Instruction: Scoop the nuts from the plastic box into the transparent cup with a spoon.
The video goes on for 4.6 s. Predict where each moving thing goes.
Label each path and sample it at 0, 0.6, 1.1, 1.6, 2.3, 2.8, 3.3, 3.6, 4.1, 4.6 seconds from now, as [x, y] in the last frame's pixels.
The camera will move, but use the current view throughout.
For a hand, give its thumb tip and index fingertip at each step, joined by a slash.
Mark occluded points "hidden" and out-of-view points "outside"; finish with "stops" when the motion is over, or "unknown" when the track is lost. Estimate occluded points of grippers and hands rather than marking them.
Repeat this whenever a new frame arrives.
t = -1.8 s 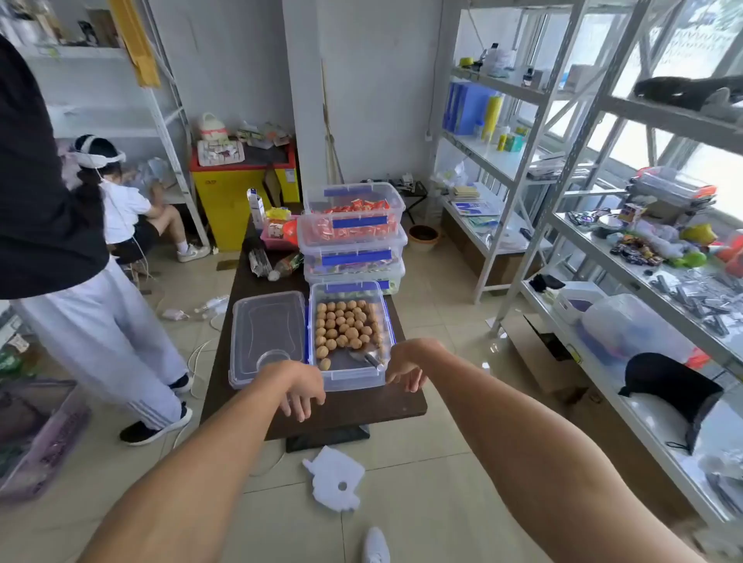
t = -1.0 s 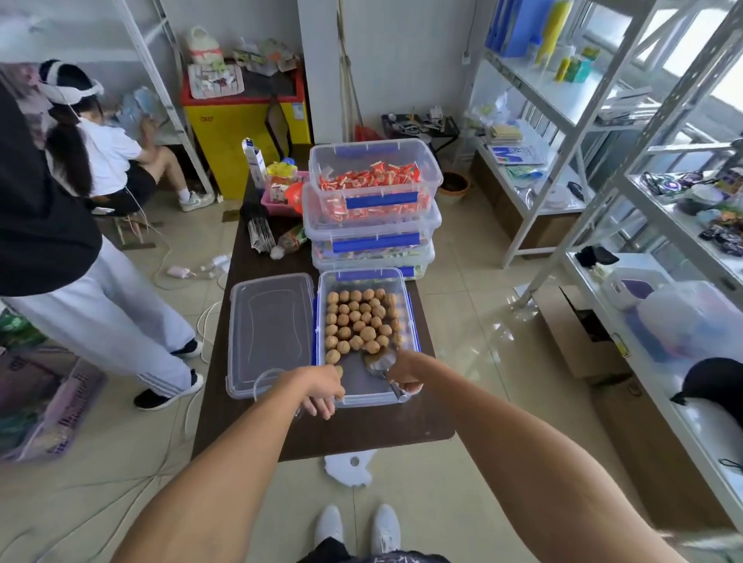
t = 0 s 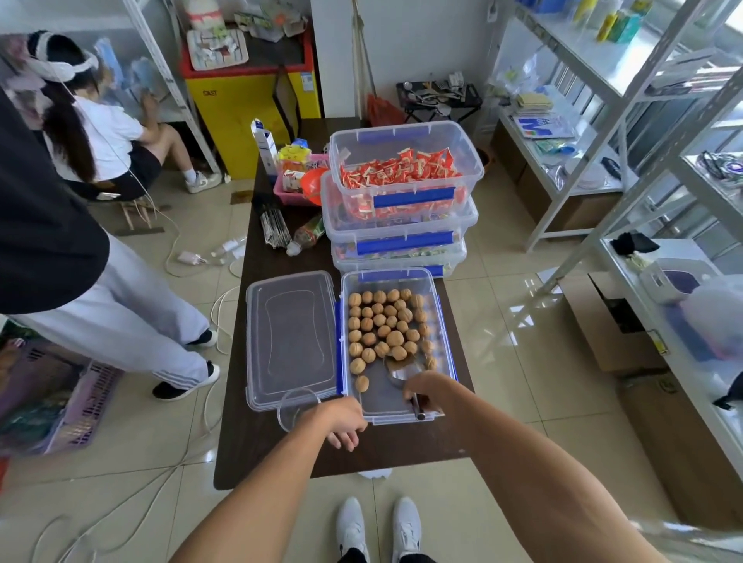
metal scoop: [406, 371] [389, 337] [393, 312] [399, 315] [369, 377] [367, 380] [373, 373] [406, 378] [382, 364] [369, 320]
transparent plastic cup: [298, 410] [298, 410] [298, 410] [300, 413] [315, 404] [315, 406] [315, 412] [316, 411] [317, 403] [317, 394]
left hand: [360, 426]/[361, 431] [367, 418]/[357, 437] [348, 454]/[351, 463] [313, 447]/[284, 421] [337, 425]/[309, 384] [335, 429]/[311, 385] [335, 436]/[315, 392] [335, 433]/[311, 394] [340, 428]/[314, 393] [338, 429]/[315, 392]
right hand: [410, 400]/[411, 401] [385, 357]/[391, 347] [383, 336]/[397, 342] [401, 346]/[413, 356] [391, 406]/[410, 390] [391, 405]/[409, 372] [410, 399]/[417, 365] [421, 406]/[437, 393] [396, 401]/[402, 388] [366, 352]/[376, 340]

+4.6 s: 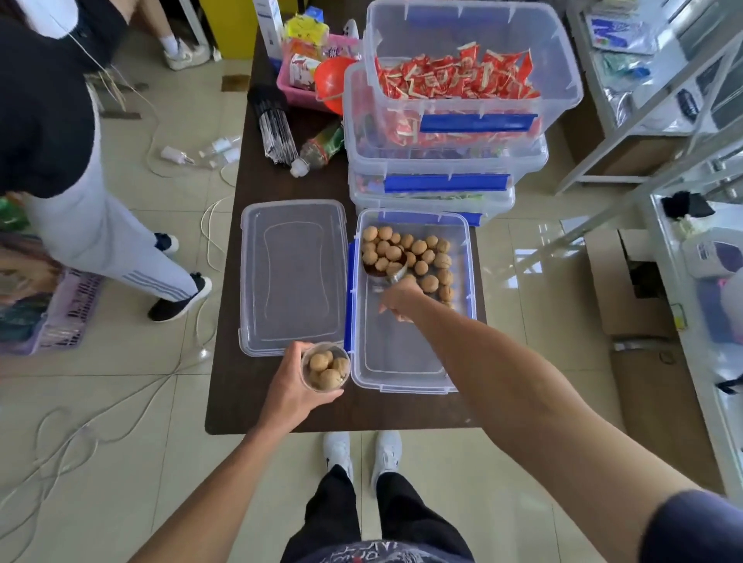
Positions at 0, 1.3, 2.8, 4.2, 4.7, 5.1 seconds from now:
metal scoop: [385, 268] [389, 297] [430, 374] [424, 267] [436, 278] [403, 331]
transparent plastic cup: [326, 367] [327, 372] [328, 368] [328, 379] [329, 382] [330, 387]
left hand: [346, 397]/[321, 353] [349, 406]/[320, 361] [339, 409]/[317, 355] [331, 414]/[318, 373] [333, 418]/[317, 377] [336, 425]/[316, 378]
right hand: [382, 310]/[395, 297] [429, 350]/[435, 336] [433, 382]/[449, 383] [416, 309]/[424, 313] [429, 325]/[447, 335] [430, 377]/[452, 378]

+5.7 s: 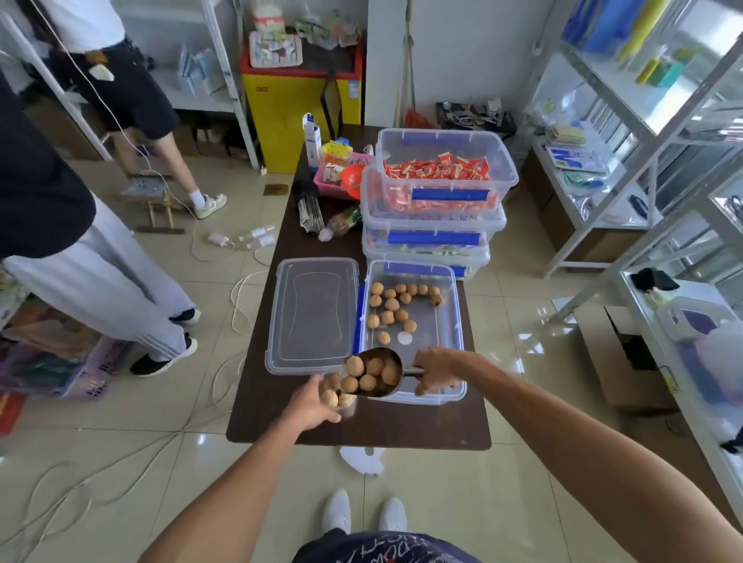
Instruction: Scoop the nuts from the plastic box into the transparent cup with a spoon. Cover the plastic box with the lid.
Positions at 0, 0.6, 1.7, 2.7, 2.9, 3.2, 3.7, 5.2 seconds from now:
metal scoop: [375, 371] [383, 367] [385, 357] [354, 364] [352, 384] [355, 377] [375, 351] [425, 338]
left hand: [342, 420]/[328, 377] [342, 419]/[328, 383] [340, 417]/[325, 378] [346, 419]/[327, 383] [350, 418]/[327, 377] [352, 415]/[329, 378] [351, 414]/[328, 374] [323, 329]/[323, 336]
right hand: [420, 395]/[429, 386] [431, 380]/[437, 372] [440, 364]/[437, 357] [404, 398]/[407, 402] [406, 411]/[406, 409] [405, 409]/[405, 409] [406, 402]/[411, 397] [377, 309]/[386, 314]

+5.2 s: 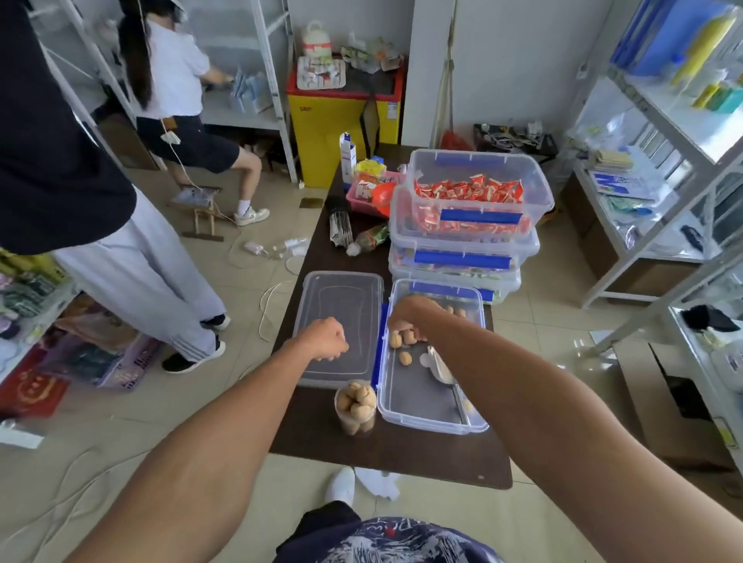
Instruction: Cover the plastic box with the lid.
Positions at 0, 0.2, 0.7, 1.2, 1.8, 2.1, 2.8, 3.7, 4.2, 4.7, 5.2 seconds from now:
clear plastic box lid: [339, 326] [339, 326] [339, 326] [338, 326] [324, 318] [327, 308] [419, 345] [444, 359] [444, 355] [445, 359] [447, 391]
left hand: [343, 345]/[343, 352] [313, 343]/[310, 352] [302, 355]/[296, 358] [312, 345]/[298, 352] [281, 319]/[284, 339] [281, 313]/[286, 336] [381, 350]/[355, 328] [435, 384]/[424, 349] [434, 390]/[418, 361] [421, 387]/[405, 369] [382, 445]/[375, 432]
right hand: [398, 329]/[408, 335] [372, 324]/[381, 318] [341, 332]/[354, 338] [343, 330]/[372, 336] [347, 305]/[364, 319] [354, 294]/[378, 299] [453, 340]/[476, 343] [455, 371]/[473, 363] [450, 394]/[473, 358] [445, 408]/[467, 368] [436, 446]/[454, 407]

